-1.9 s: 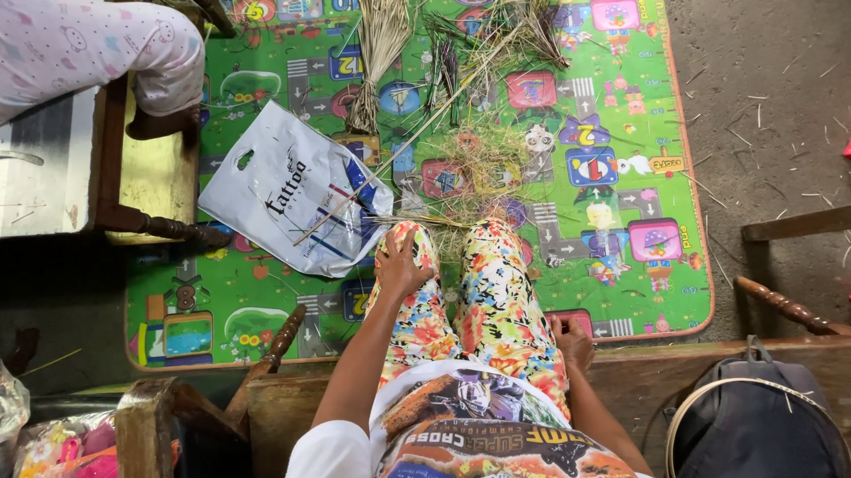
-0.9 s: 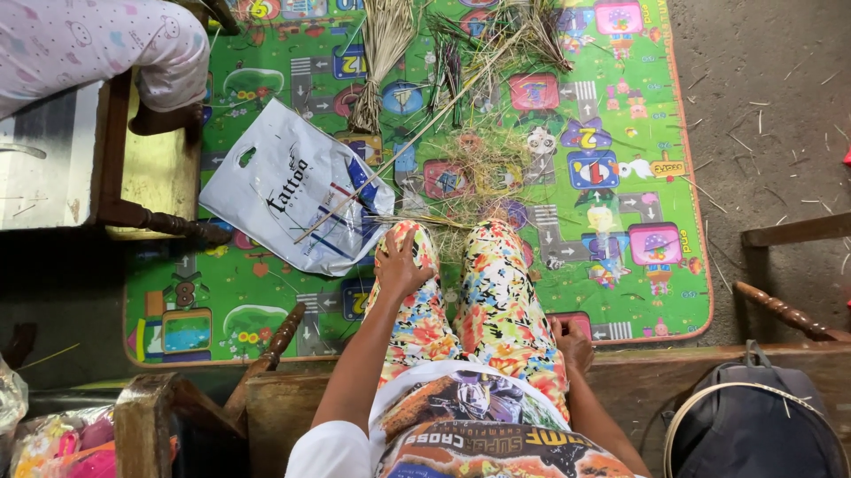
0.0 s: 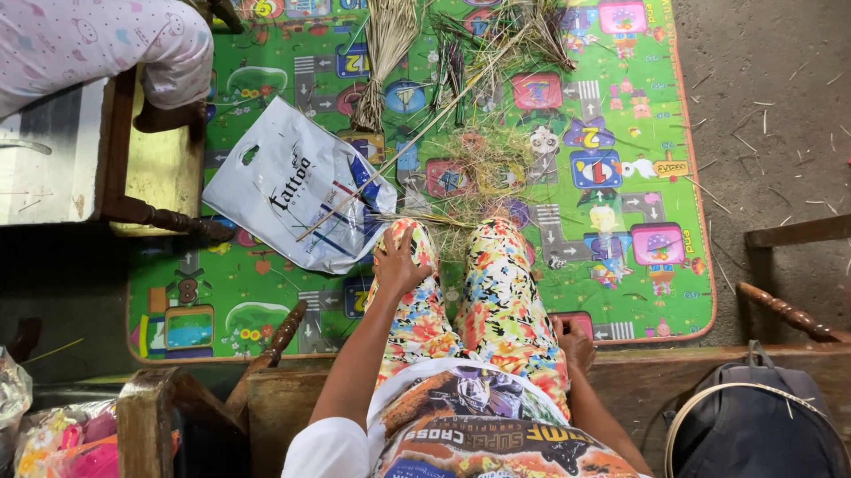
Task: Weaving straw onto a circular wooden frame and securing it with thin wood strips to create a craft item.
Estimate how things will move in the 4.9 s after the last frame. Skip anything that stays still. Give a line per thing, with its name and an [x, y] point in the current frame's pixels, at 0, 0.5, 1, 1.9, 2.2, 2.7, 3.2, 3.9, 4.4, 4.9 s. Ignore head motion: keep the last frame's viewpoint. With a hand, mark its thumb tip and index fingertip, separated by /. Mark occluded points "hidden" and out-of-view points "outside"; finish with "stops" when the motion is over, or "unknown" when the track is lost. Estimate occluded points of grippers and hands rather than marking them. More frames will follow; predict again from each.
left hand: [432, 270]/[409, 228] [427, 268]/[404, 227] [430, 272]/[408, 225] [423, 272]/[406, 232] [424, 272]/[410, 233] [423, 270]/[405, 232] [366, 253]/[357, 250] [372, 227]/[362, 229] [369, 222]/[350, 207] [373, 213]/[371, 219]
right hand: [553, 316]/[559, 324] [550, 315]/[561, 326] [553, 314]/[560, 323] [550, 313]/[555, 319] [549, 312]/[554, 319] [548, 313]/[555, 322] [515, 294]/[541, 265] [492, 196]/[512, 178] [451, 239]/[461, 239] [446, 237]/[452, 232]

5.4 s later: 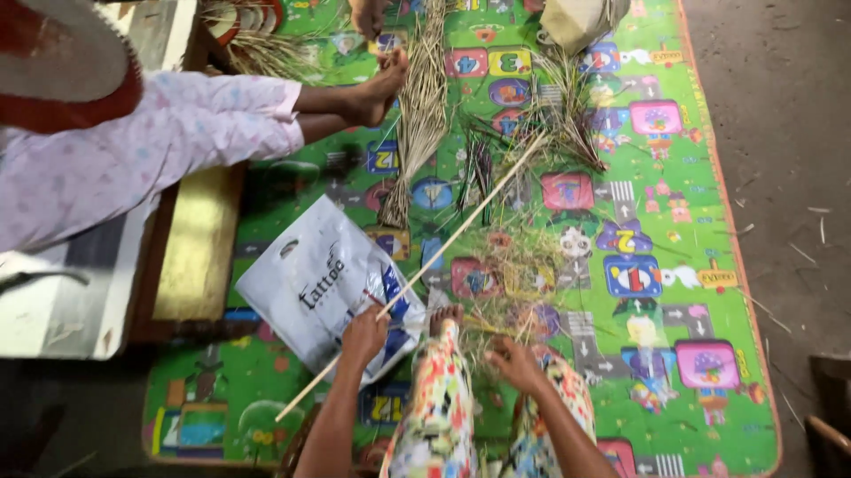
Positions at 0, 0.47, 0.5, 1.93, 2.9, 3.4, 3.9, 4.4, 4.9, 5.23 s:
long thin bamboo strip: [419, 274] [375, 366] [374, 368] [592, 427] [651, 425] [644, 427] [626, 405] [475, 437] [561, 441] [584, 436]
left hand: [384, 318]/[383, 315] [351, 378]/[343, 383] [350, 382]/[342, 385] outside [553, 445]/[566, 424] [520, 400]/[514, 418] [573, 434]/[574, 406] [579, 459]/[585, 449] [559, 473]/[562, 466] [481, 431]/[475, 433]
right hand: [485, 356]/[489, 345] [492, 423]/[492, 395] [492, 444]/[489, 416] [583, 422]/[579, 415] outside/[560, 471] outside/[538, 469] [522, 465]/[522, 454] [555, 457]/[559, 441] [619, 442]/[619, 438] [673, 452]/[676, 449]

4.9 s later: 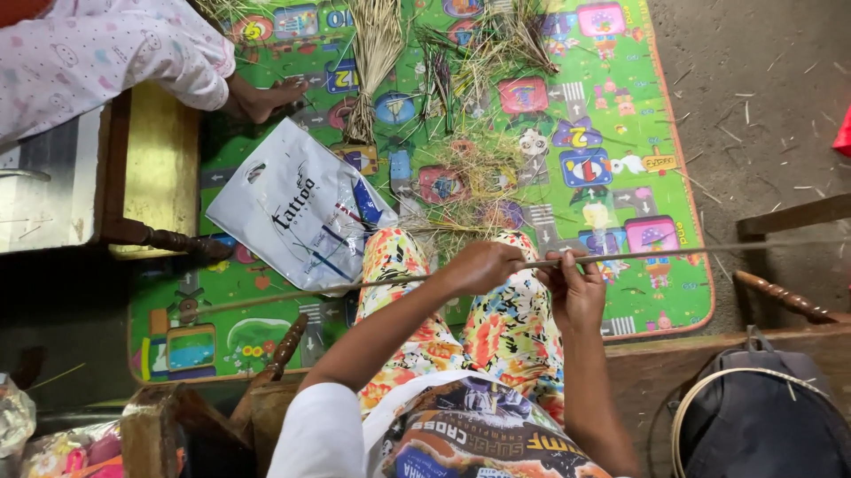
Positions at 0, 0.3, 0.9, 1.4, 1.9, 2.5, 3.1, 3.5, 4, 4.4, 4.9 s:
long thin bamboo strip: [525, 266] [544, 260] [542, 255] [523, 253] [531, 246] [500, 249] [498, 244] [443, 225] [390, 230] [496, 240] [509, 256]
left hand: [522, 266]/[525, 268] [455, 261]/[450, 266] [383, 246]/[377, 249] [274, 229]/[255, 238] [375, 251]/[369, 213] [366, 236]/[366, 230] [438, 232]/[435, 233] [349, 218]/[348, 223] [282, 223]/[288, 227] [397, 234]/[400, 241] [416, 253]/[426, 259]
right hand: [572, 256]/[573, 253] [616, 255]/[619, 254] [638, 257]/[640, 256] [684, 266]/[685, 259] [633, 257]/[632, 260] [611, 251]/[608, 256] [570, 242]/[568, 247] [609, 217]/[608, 220] [654, 215]/[644, 214] [554, 235]/[539, 237] [524, 247]/[519, 251]

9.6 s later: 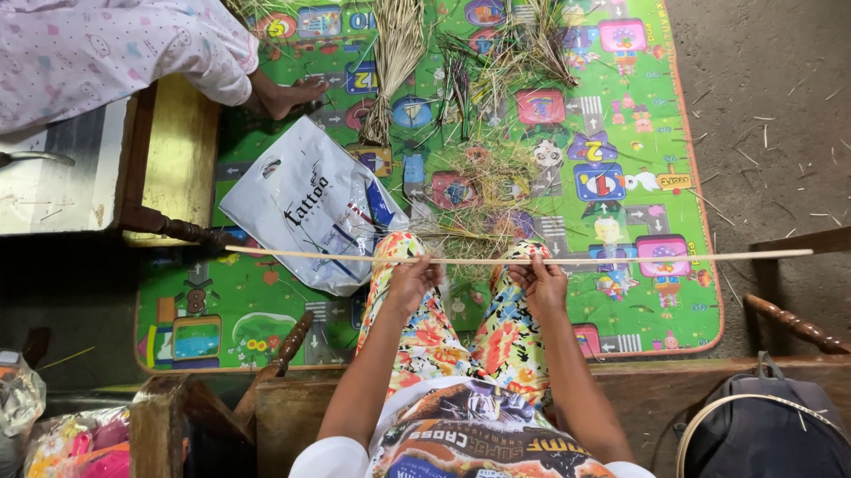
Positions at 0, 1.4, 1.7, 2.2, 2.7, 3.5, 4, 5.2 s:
long thin bamboo strip: [519, 262] [556, 245] [546, 246] [482, 268] [461, 276] [446, 420] [457, 459] [486, 475]
left hand: [425, 253]/[431, 256] [257, 174]/[271, 172] [236, 175]/[248, 173] [111, 240]/[105, 255] [101, 245]/[100, 259] [251, 151]/[238, 133] [369, 151]/[364, 140] [468, 192]/[474, 183]
right hand: [540, 255]/[535, 257] [663, 259]/[655, 256] [659, 255]/[649, 254] [772, 247]/[769, 250] [792, 237]/[821, 237] [674, 182]/[672, 154] [589, 177]/[589, 156] [513, 232]/[484, 204]

